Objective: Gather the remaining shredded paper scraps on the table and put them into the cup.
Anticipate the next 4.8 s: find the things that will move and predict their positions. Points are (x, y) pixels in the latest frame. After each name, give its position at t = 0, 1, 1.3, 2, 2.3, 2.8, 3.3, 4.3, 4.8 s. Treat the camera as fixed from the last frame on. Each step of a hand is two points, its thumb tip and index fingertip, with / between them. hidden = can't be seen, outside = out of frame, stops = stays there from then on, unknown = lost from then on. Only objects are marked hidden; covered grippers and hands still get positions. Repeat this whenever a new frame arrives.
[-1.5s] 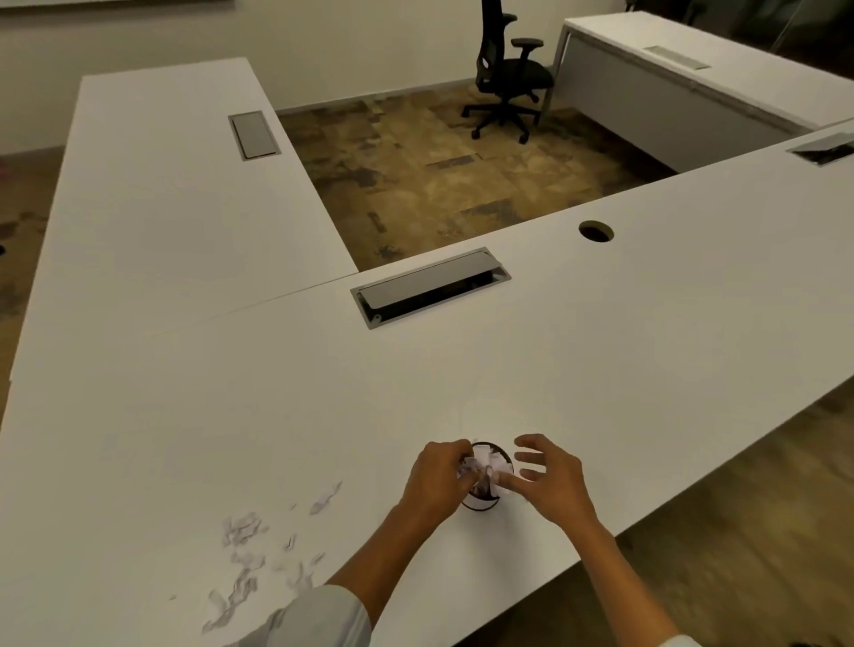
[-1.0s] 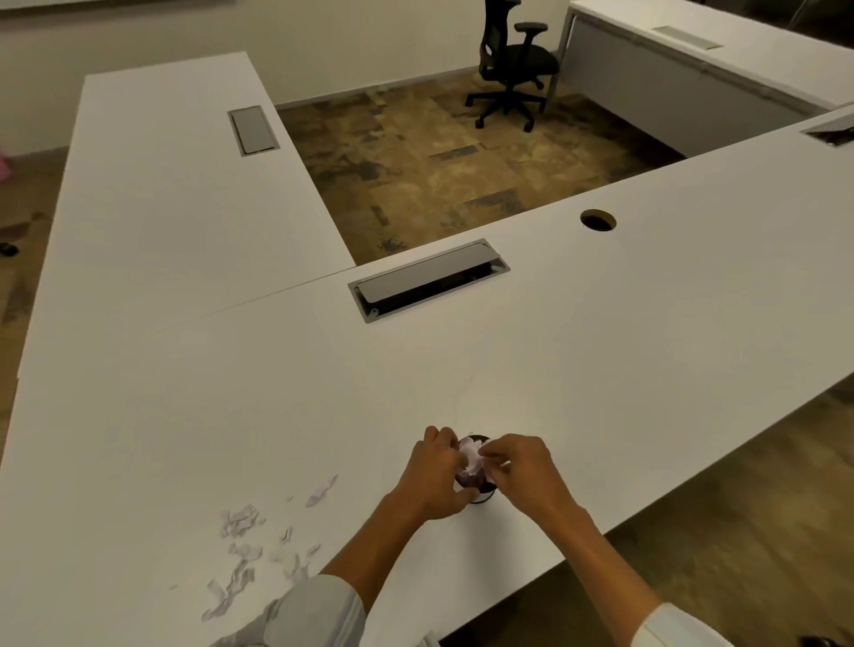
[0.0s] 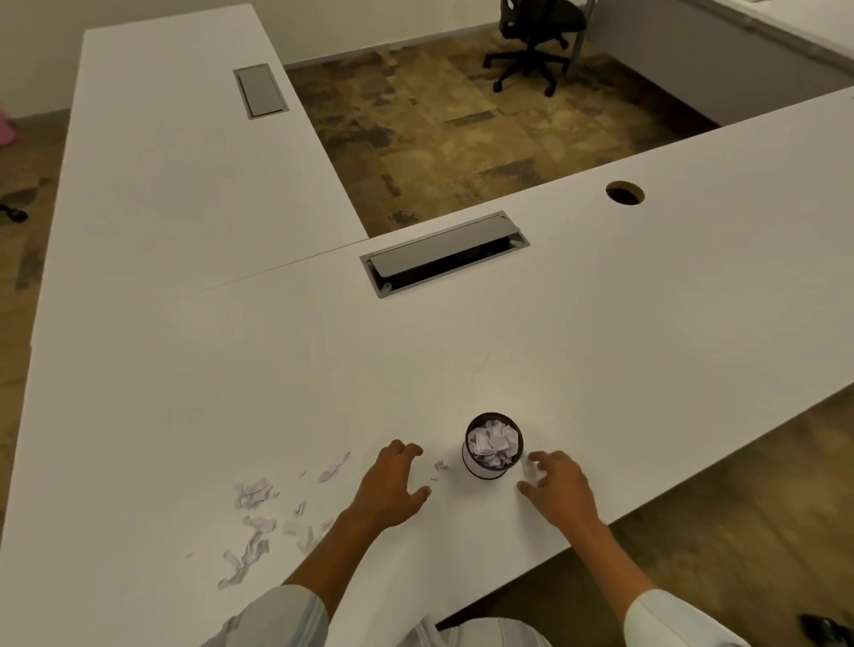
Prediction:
bunch of shredded paper strips: (262, 540) (262, 540) (262, 540) (262, 540) (262, 540) (262, 540) (256, 540) (472, 442) (486, 436)
left hand: (431, 485)/(420, 449) (474, 438)/(466, 435) (480, 460)/(466, 445) (342, 521)/(327, 510) (292, 555)/(235, 527) (255, 608)/(164, 571) (283, 614)/(250, 543) (417, 465)/(424, 468) (448, 455)/(462, 430)
right hand: (519, 484)/(530, 463) (511, 396)/(502, 385) (494, 421)/(486, 418) (505, 414)/(501, 412) (463, 419)/(465, 409) (328, 504)/(348, 434) (306, 584)/(285, 548) (482, 439)/(478, 434) (516, 431)/(502, 414)

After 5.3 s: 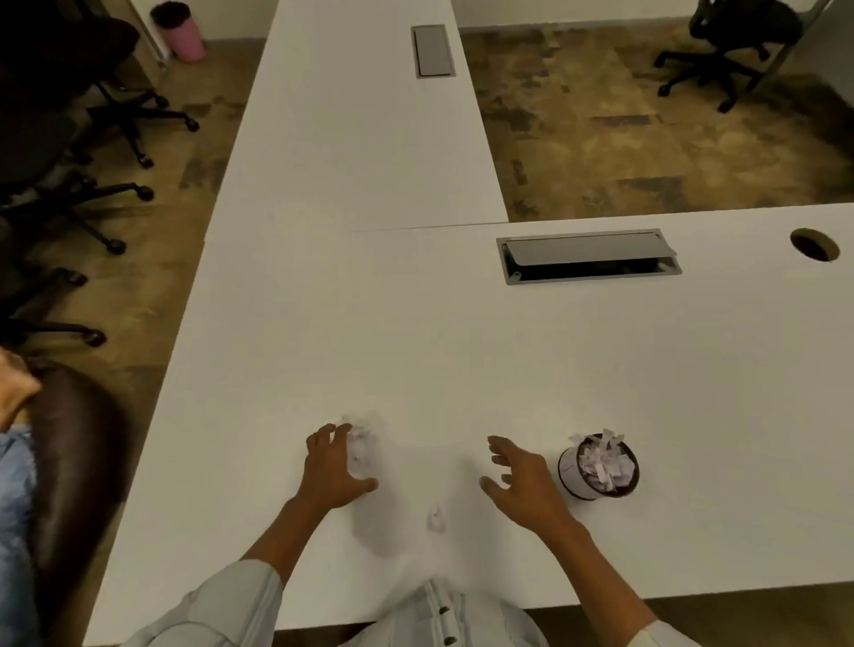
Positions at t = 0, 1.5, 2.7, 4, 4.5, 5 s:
small clump of shredded paper: (359, 442) (357, 477) (606, 449) stops
left hand: (379, 482)/(348, 428) (341, 579)/(360, 519) (441, 476)/(452, 473) (354, 502)/(335, 437) (358, 481)/(363, 487) (387, 495)/(397, 492)
right hand: (481, 481)/(491, 441) (372, 484)/(353, 465) (617, 451)/(611, 435) (413, 500)/(414, 475) (395, 468)/(390, 469) (476, 489)/(470, 486)

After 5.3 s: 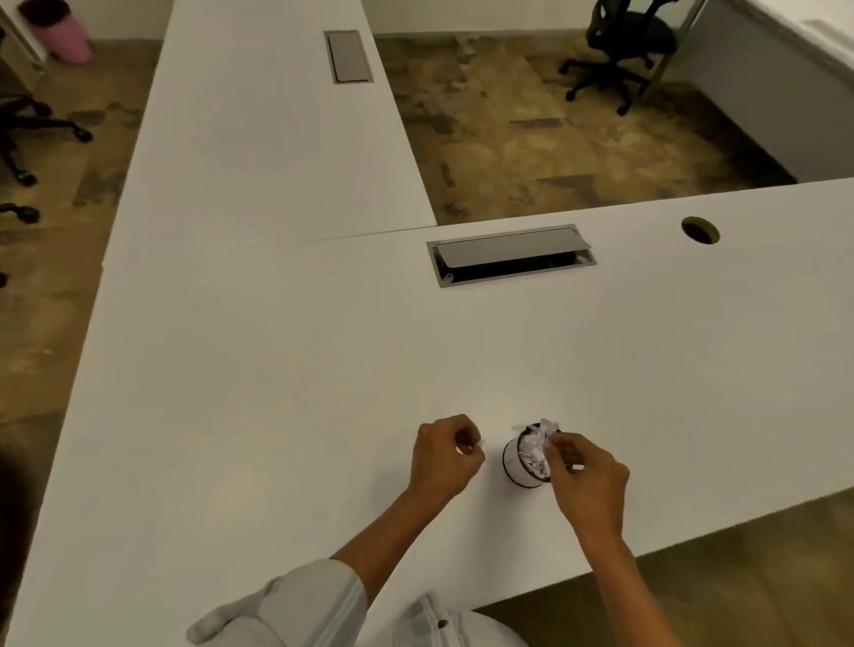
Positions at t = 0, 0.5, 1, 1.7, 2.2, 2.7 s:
left hand: (477, 449)/(477, 449) (464, 440)/(475, 428) (346, 511)/(343, 507) (502, 440)/(500, 443) (497, 432)/(500, 429) (437, 450)/(439, 446)
right hand: (547, 447)/(548, 442) (563, 441)/(565, 438) (523, 460)/(523, 454) (599, 464)/(603, 454) (563, 445)/(558, 423) (525, 466)/(528, 448)

